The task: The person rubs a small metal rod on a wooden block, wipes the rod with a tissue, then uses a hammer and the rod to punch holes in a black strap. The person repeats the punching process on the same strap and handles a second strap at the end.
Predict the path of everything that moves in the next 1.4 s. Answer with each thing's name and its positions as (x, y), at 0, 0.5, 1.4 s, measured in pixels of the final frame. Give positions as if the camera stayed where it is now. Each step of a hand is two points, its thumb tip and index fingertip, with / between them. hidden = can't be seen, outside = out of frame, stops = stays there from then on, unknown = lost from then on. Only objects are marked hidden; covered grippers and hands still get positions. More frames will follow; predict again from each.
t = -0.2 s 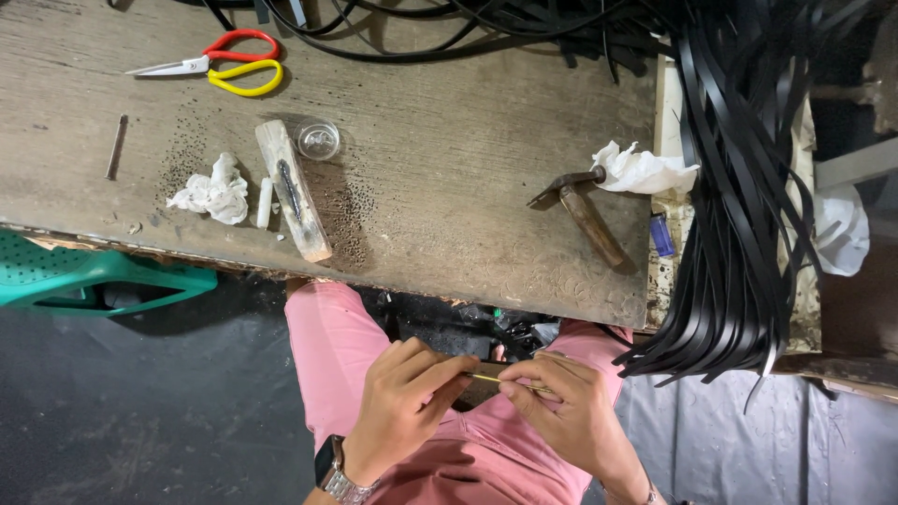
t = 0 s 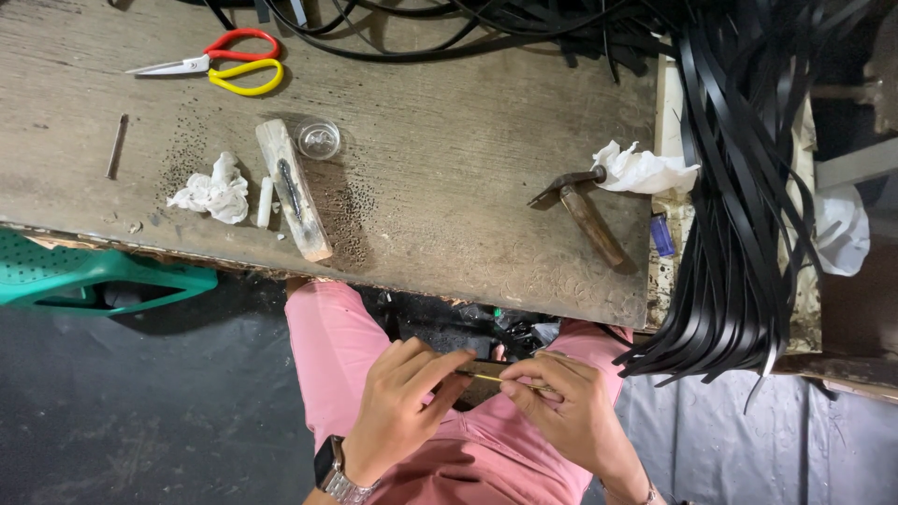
small metal punch rod: (464, 373) (462, 356) (454, 266)
thin yellowish stick: (500, 380) (531, 361) (512, 347)
left hand: (469, 373)/(471, 356) (455, 367)/(457, 353) (469, 276)/(454, 287)
right hand: (504, 384)/(506, 381) (537, 365)/(535, 363) (522, 347)/(513, 353)

